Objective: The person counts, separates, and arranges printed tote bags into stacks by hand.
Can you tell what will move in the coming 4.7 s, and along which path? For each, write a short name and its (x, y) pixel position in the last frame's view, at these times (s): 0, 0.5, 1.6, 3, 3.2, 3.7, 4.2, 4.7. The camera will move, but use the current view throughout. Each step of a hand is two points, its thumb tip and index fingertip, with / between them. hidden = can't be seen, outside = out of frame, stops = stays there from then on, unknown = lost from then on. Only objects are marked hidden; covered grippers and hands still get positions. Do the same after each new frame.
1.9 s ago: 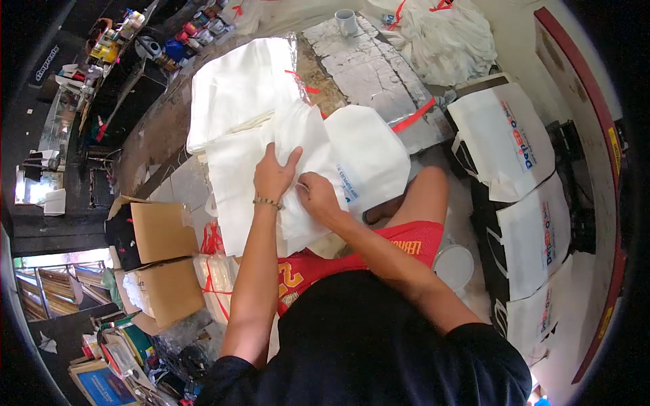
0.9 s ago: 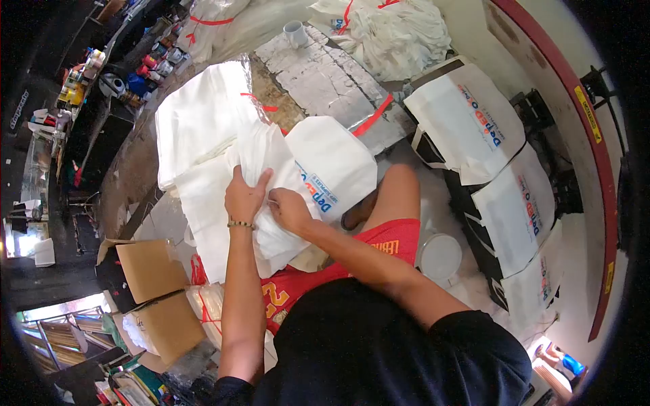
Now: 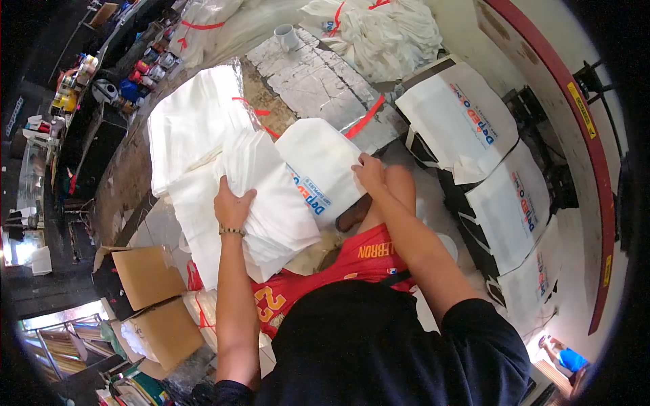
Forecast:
left hand: (253, 192)/(225, 178) (262, 179)/(232, 171) (263, 182)/(232, 169) (252, 180)/(226, 170) (257, 184)/(228, 169) (249, 186)/(224, 174) stops
right hand: (352, 166)/(360, 163) (267, 209)/(267, 205) (269, 205)/(267, 196) (257, 206)/(259, 200) (258, 204)/(260, 198) (346, 169)/(360, 163) (349, 169)/(361, 159) (348, 165)/(351, 158)

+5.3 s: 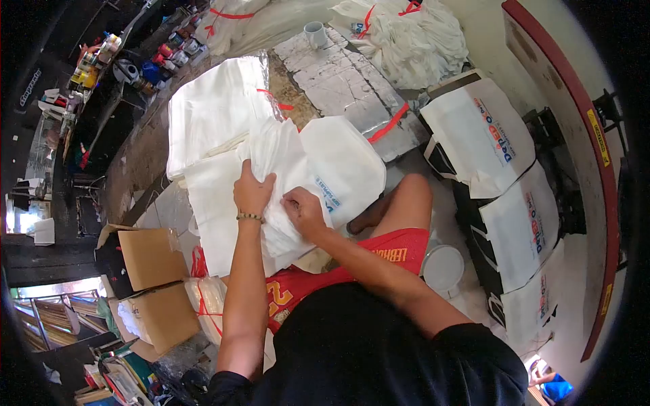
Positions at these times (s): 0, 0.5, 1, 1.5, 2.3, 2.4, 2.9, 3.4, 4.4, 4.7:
left hand: (275, 178)/(248, 163) (279, 184)/(252, 161) (278, 183)/(251, 160) (279, 183)/(250, 162) (278, 183)/(252, 163) (278, 183)/(253, 162) (283, 182)/(256, 162) (285, 182)/(255, 161) (286, 181)/(256, 161) (291, 174)/(259, 158)
right hand: (285, 202)/(288, 201) (353, 168)/(365, 157) (363, 166)/(370, 162) (336, 178)/(335, 175) (367, 171)/(374, 164) (359, 175)/(365, 168) (302, 192)/(304, 186) (368, 162)/(371, 159) (365, 161)/(370, 157) (299, 184)/(301, 182)

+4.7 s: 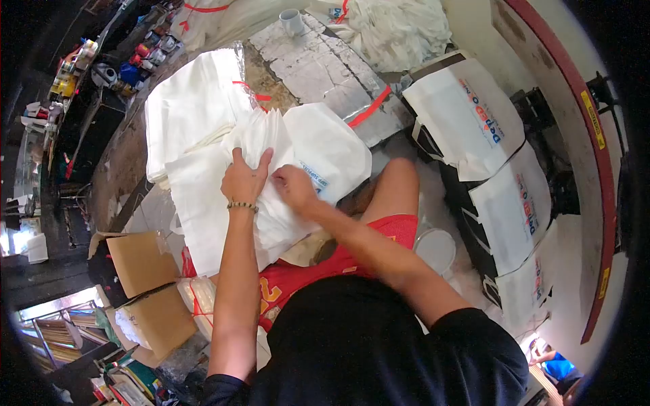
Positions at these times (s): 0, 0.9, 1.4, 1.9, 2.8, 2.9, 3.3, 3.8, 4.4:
right hand: (279, 176)/(281, 174) (315, 160)/(315, 160) (335, 153)/(348, 138) (355, 154)/(363, 145) (275, 188)/(275, 186) (277, 188)/(277, 185) (355, 156)/(361, 149) (278, 189)/(281, 184) (281, 192)/(282, 190)

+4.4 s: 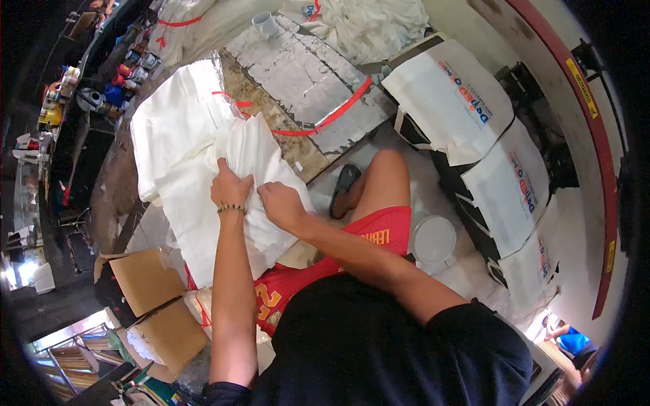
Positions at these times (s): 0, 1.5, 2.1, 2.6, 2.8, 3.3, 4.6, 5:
stack of white printed tote bags: (249, 190) (256, 201) (268, 184) (268, 183) (268, 180) (262, 197) stops
single white printed tote bag: hidden outside outside outside outside (94, 307) (237, 202) (252, 192)
left hand: (251, 179)/(225, 165) (230, 222)/(209, 236) (290, 389)/(291, 399) (319, 393)/(318, 395) outside (184, 277)/(188, 260) (267, 267)/(263, 254) (228, 179)/(208, 152)
right hand: (268, 198)/(269, 195) (309, 148)/(316, 147) (316, 160)/(320, 156) (318, 151)/(321, 151) (322, 148)/(324, 145) (314, 161)/(321, 139) (326, 171)/(327, 129) (329, 162)/(361, 139)

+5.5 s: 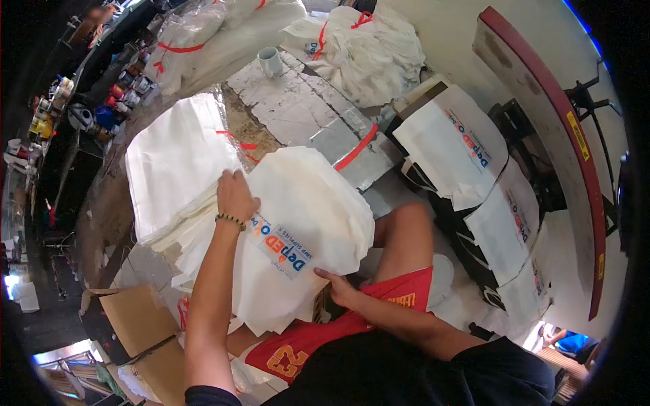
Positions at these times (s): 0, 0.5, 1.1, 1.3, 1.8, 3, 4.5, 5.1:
stack of white printed tote bags: (281, 244) (287, 239) (286, 238) (289, 238) (317, 196) (308, 137) (312, 120) (312, 120)
single white printed tote bag: (289, 236) (291, 228) (291, 226) (293, 226) (322, 182) (301, 118) (295, 102) (295, 102)
left hand: (255, 201)/(240, 179) (265, 196)/(275, 184) (269, 196)/(281, 180) (271, 196)/(282, 179) (271, 166)/(275, 157) (256, 117)/(252, 119) (266, 172)/(261, 170) (247, 143)/(246, 144)
right hand: (316, 269)/(316, 264) (316, 263)/(315, 261) (322, 257)/(320, 254) (326, 256)/(324, 253) (367, 173)/(367, 161) (316, 68)/(326, 63) (313, 118)/(312, 97) (314, 119)/(313, 98)

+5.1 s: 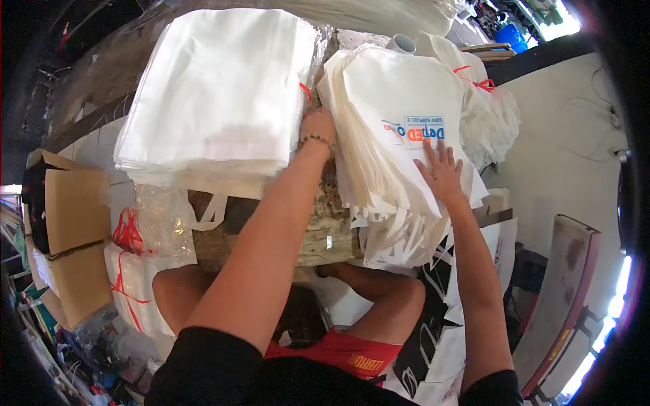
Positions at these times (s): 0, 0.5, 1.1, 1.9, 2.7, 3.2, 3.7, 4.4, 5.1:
stack of white printed tote bags: (398, 147) (398, 147) (389, 159) (404, 151) (403, 143) stops
single white printed tote bag: (408, 124) (408, 124) (404, 150) (418, 141) (416, 131) stops
stack of plain white tote bags: (218, 96) (218, 96) (218, 96) (218, 96) (218, 96) (227, 90) (233, 162) (237, 178) (250, 210)
left hand: (323, 120)/(320, 119) (328, 140)/(324, 136) (316, 132)/(318, 130) (369, 124)/(364, 123) (138, 115)/(111, 109) (149, 112)/(162, 119) (161, 215)/(169, 204) (175, 206)/(177, 197) (177, 278)/(154, 263)
right hand: (415, 165)/(427, 142) (475, 146)/(469, 142) (443, 146)/(435, 142) (458, 127)/(456, 134) (400, 268)/(400, 240) (278, 131)/(304, 122) (308, 219)/(323, 190) (304, 260)/(333, 224) (347, 280)/(359, 250)

